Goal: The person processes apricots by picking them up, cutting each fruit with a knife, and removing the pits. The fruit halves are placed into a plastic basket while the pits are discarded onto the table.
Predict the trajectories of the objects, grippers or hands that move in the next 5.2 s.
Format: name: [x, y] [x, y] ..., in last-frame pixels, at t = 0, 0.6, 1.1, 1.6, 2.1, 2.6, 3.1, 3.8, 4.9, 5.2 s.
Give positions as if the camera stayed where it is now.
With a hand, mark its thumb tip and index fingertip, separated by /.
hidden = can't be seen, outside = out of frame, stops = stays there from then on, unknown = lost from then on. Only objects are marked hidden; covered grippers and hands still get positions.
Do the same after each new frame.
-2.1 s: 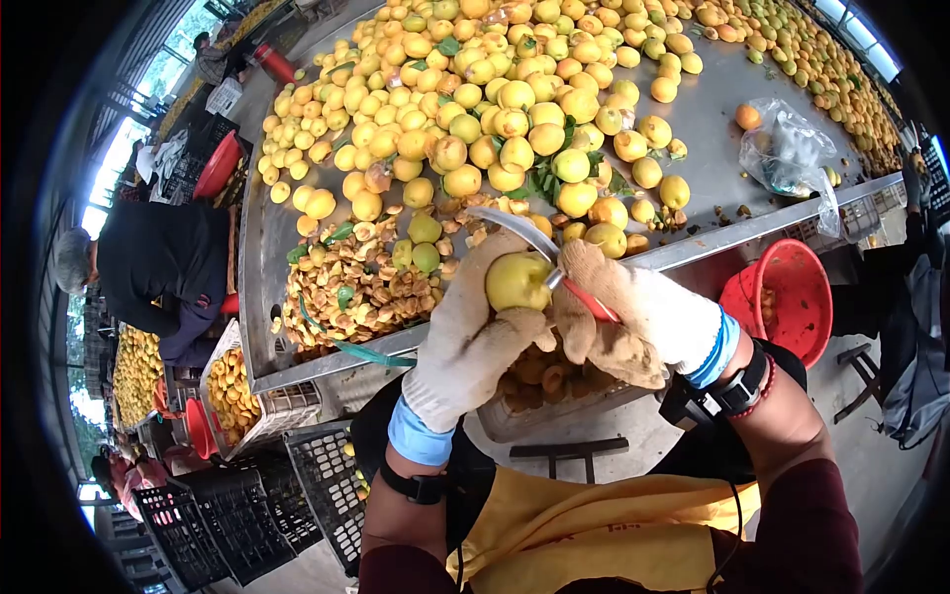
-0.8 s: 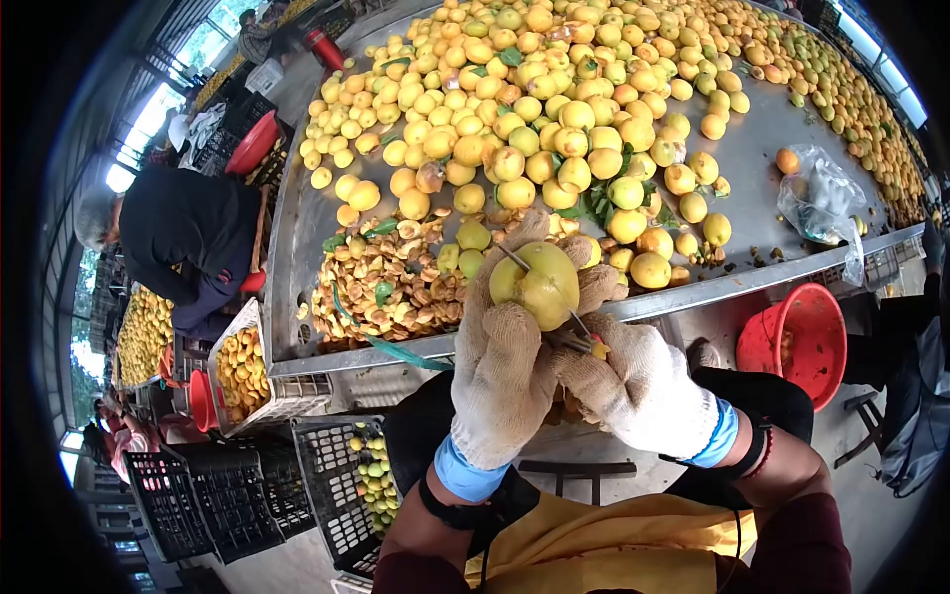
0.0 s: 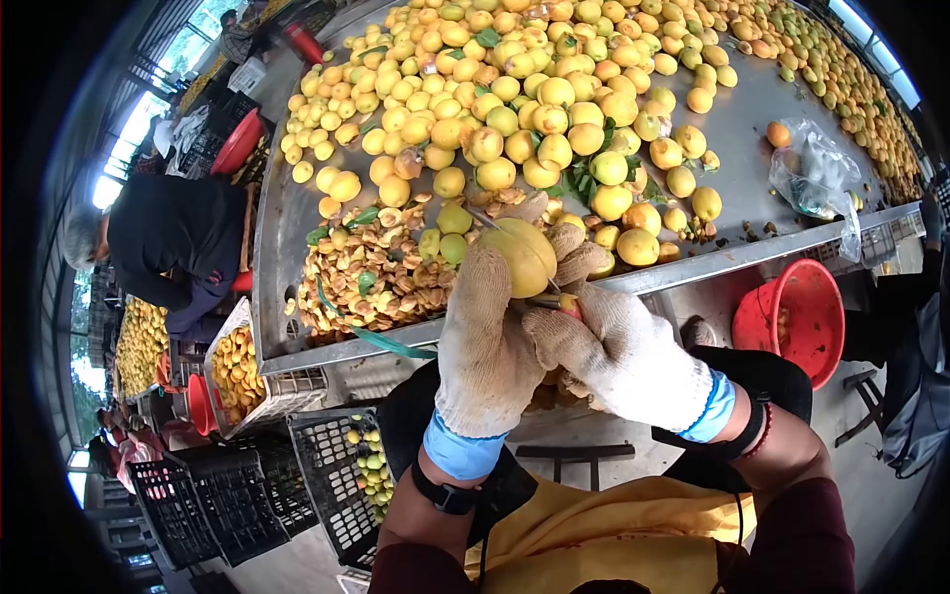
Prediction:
curved knife with red handle: [558, 294] [568, 279] [570, 278] [543, 299] [548, 290] [543, 287] [547, 273] [546, 280] [571, 298] [568, 291]
yellow-green apricot: [514, 258] [505, 245] [515, 250] [503, 265] [502, 247] [508, 259] [509, 249] [517, 254] [533, 268] [534, 262]
left hand: [468, 255]/[534, 211] [450, 242]/[524, 194] [485, 250]/[532, 204] [540, 256]/[517, 212] [481, 230]/[532, 208] [482, 238]/[543, 218] [500, 246]/[513, 214] [539, 258]/[533, 238] [570, 271]/[535, 234] [566, 277]/[523, 221]
right hand: [537, 333]/[552, 337] [547, 321]/[564, 348] [553, 311]/[574, 361] [524, 331]/[543, 335] [538, 320]/[565, 300] [531, 316]/[564, 314] [538, 308]/[558, 313] [536, 323]/[554, 312] [551, 331]/[549, 316] [558, 300]/[571, 282]

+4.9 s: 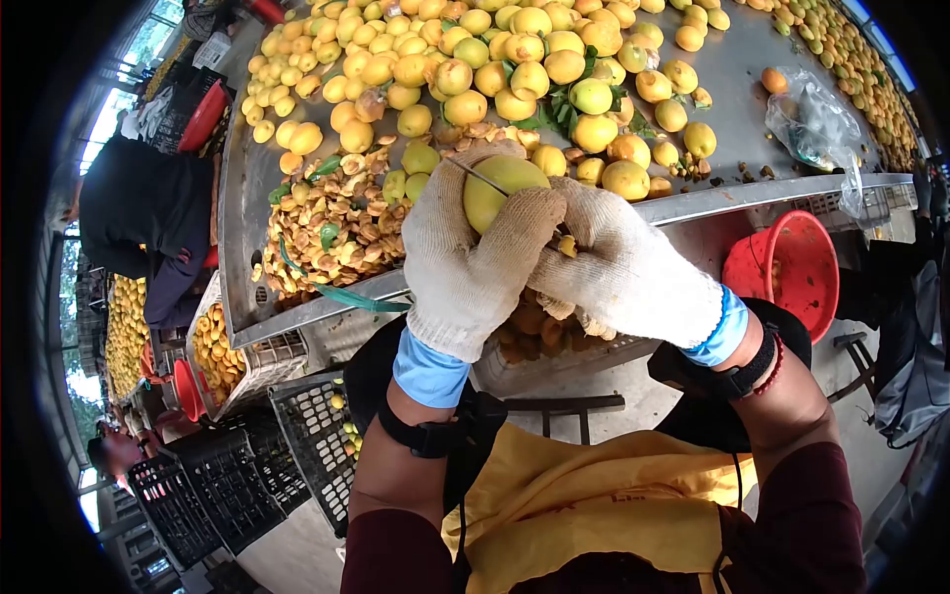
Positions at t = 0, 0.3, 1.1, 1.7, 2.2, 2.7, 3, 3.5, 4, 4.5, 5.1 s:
curved knife with red handle: [552, 230] [548, 224] [529, 218] [532, 216] [519, 224] [651, 157] [590, 155] [543, 113] [527, 130] [512, 94] [607, 46]
yellow-green apricot: [505, 195] [506, 188] [475, 190] [483, 187] [482, 190] [527, 195] [522, 176] [501, 173] hidden hidden [466, 141]
left hand: [550, 196]/[506, 157] [545, 204]/[491, 143] [500, 179]/[483, 181] [501, 175]/[501, 183] [490, 186]/[501, 184] [493, 163]/[540, 171] [486, 134]/[533, 139] [478, 138]/[492, 120] [456, 111]/[520, 126] [440, 110]/[487, 115] [424, 123]/[475, 117]
right hand: [530, 269]/[526, 253] [537, 234]/[552, 213] [518, 272]/[539, 288] [532, 240]/[548, 250] [506, 270]/[520, 281] [573, 177]/[546, 128] [527, 182]/[509, 162] [489, 138]/[470, 132] [476, 159]/[472, 131] [473, 113]/[463, 118] [552, 61]/[527, 62]

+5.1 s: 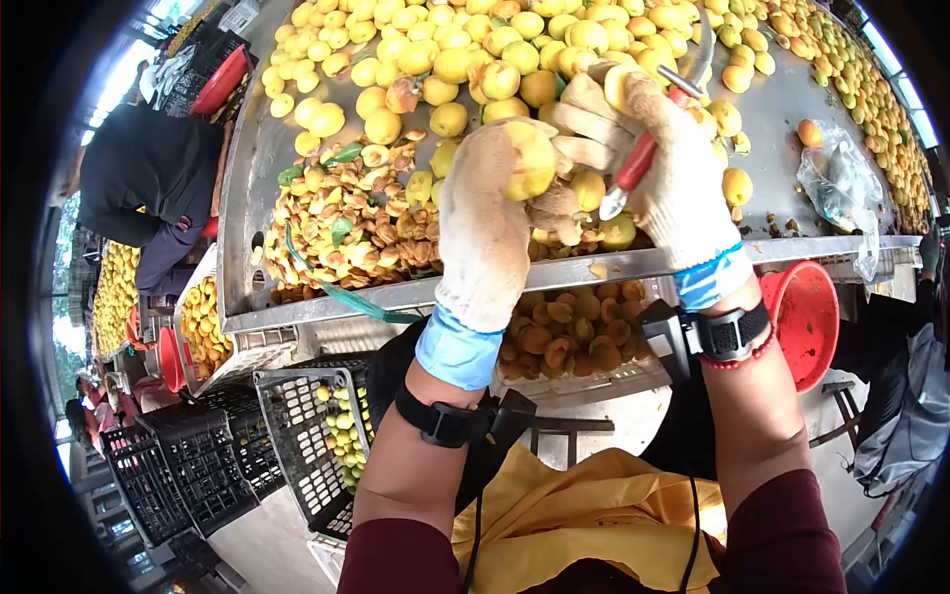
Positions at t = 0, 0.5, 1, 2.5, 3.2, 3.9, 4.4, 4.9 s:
curved knife with red handle: [686, 86] [618, 152] [607, 140] [594, 157] [589, 163] [612, 220] [634, 195] [580, 199]
yellow-green apricot: [524, 160] [541, 207] hidden [555, 209] [559, 215] [576, 293] [576, 256] [550, 242]
left hand: [481, 132]/[536, 134] [497, 163]/[537, 153] [538, 149]/[527, 139] [528, 193]/[534, 151] [554, 238]/[547, 150] [555, 223]/[566, 207] [524, 175]/[553, 159] [540, 181]/[559, 173]
right hand: [629, 90]/[595, 84] [580, 182]/[570, 189] [557, 168]/[556, 168] [570, 159]/[556, 198] [568, 240]/[578, 193] [578, 265]/[583, 234] [585, 249]/[563, 204] [556, 246]/[573, 219]

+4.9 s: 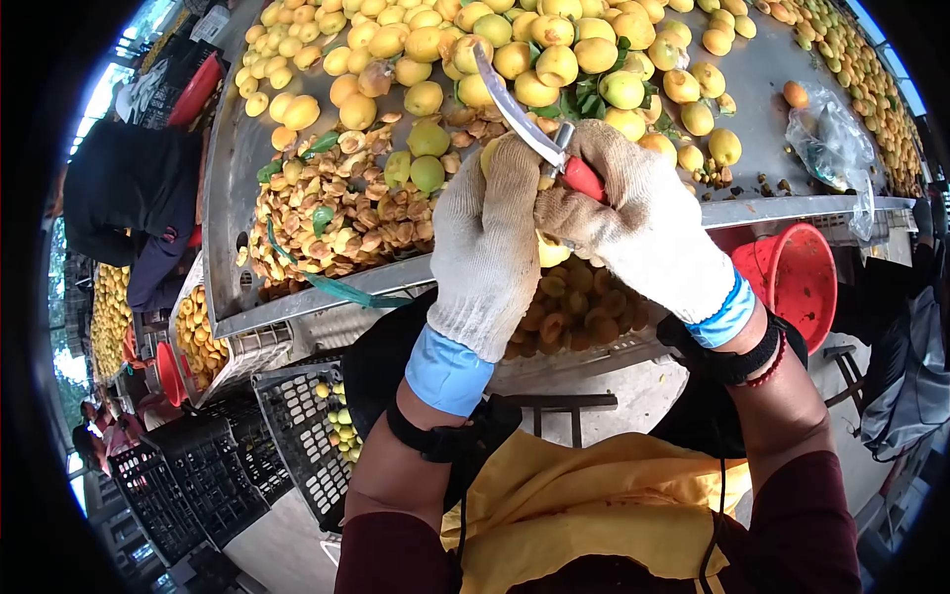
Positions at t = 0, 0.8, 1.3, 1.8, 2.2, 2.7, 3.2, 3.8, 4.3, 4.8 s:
curved knife with red handle: [560, 157] [578, 126] [602, 128] [622, 149] [593, 150] [621, 80] [673, 81] [677, 106] [676, 100] [651, 107]
yellow-green apricot: [531, 205] [536, 173] [549, 196] [546, 212] [524, 205] [574, 278] hidden hidden hidden hidden
bunch of small green apricots: [419, 159] [419, 159] [419, 159] [419, 159] [419, 159] [419, 159] [424, 146] [405, 139] [392, 134] hidden
left hand: [515, 141]/[536, 135] [541, 156]/[526, 139] [543, 169]/[555, 166] [566, 187]/[574, 180] [540, 189]/[544, 173] [597, 283]/[590, 284] [436, 182]/[429, 119] [408, 153]/[398, 124] [394, 109]/[405, 101] [486, 128]/[438, 102]
right hand: [538, 207]/[554, 180] [568, 133]/[540, 165] [585, 172]/[572, 186] [601, 201]/[590, 192] [570, 203]/[563, 170] [574, 111]/[565, 98] [635, 108]/[612, 90] [642, 132]/[617, 119] [639, 128]/[615, 120] [618, 138]/[594, 124]

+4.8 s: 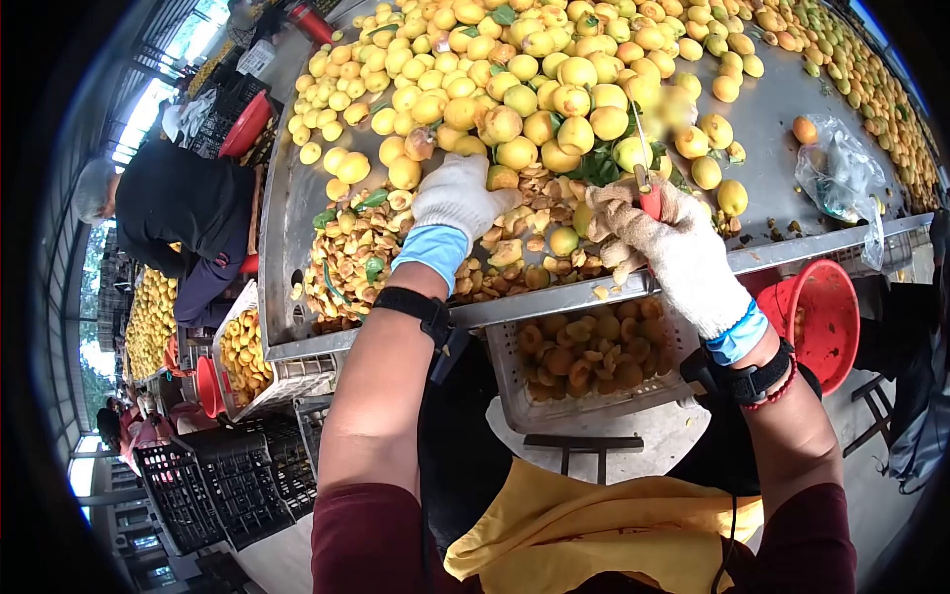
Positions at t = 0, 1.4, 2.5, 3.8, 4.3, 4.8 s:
curved knife with red handle: [646, 178] [650, 200] [764, 168] [675, 210] [718, 167] [729, 164]
yellow-orange apricot: hidden hidden [692, 247] [692, 247] [692, 247] [717, 221]
left hand: [515, 196]/[475, 169] [283, 434]/[307, 416] [453, 262]/[476, 237] [617, 223]/[604, 194] [642, 254]/[618, 217] [676, 239]/[663, 208]
right hand: [617, 210]/[599, 197] [614, 219]/[597, 213] [733, 175]/[710, 167] [680, 234]/[663, 232] [726, 173]/[695, 187] [731, 176]/[703, 186]

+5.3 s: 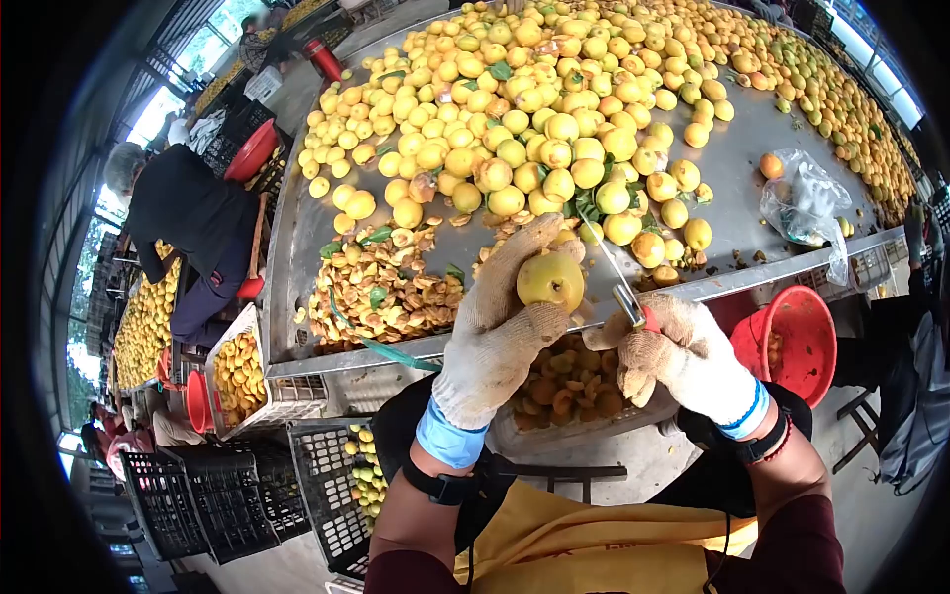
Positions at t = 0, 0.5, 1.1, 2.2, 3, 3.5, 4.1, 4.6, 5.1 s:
curved knife with red handle: [631, 304] [645, 258] [572, 293] [639, 239] [558, 321] [560, 335] [552, 319] [539, 290] [540, 288]
yellow-orange apricot: [551, 282] [504, 271] [576, 274] [545, 220] [463, 241] [472, 255] [487, 238] [493, 238] [488, 245]
left hand: [565, 310]/[551, 225] [552, 298]/[540, 230] [527, 308]/[517, 240] [518, 264]/[536, 206] [479, 294]/[507, 215] [482, 315]/[515, 221] [498, 298]/[513, 224] [481, 254]/[512, 218] [458, 234]/[505, 212]
right hand: [623, 345]/[606, 345] [638, 288]/[599, 317] [577, 310]/[550, 331] [626, 264]/[606, 288] [547, 348]/[550, 344] [552, 362]/[550, 371] [540, 342]/[547, 344] [520, 319]/[536, 337] [525, 319]/[547, 326]

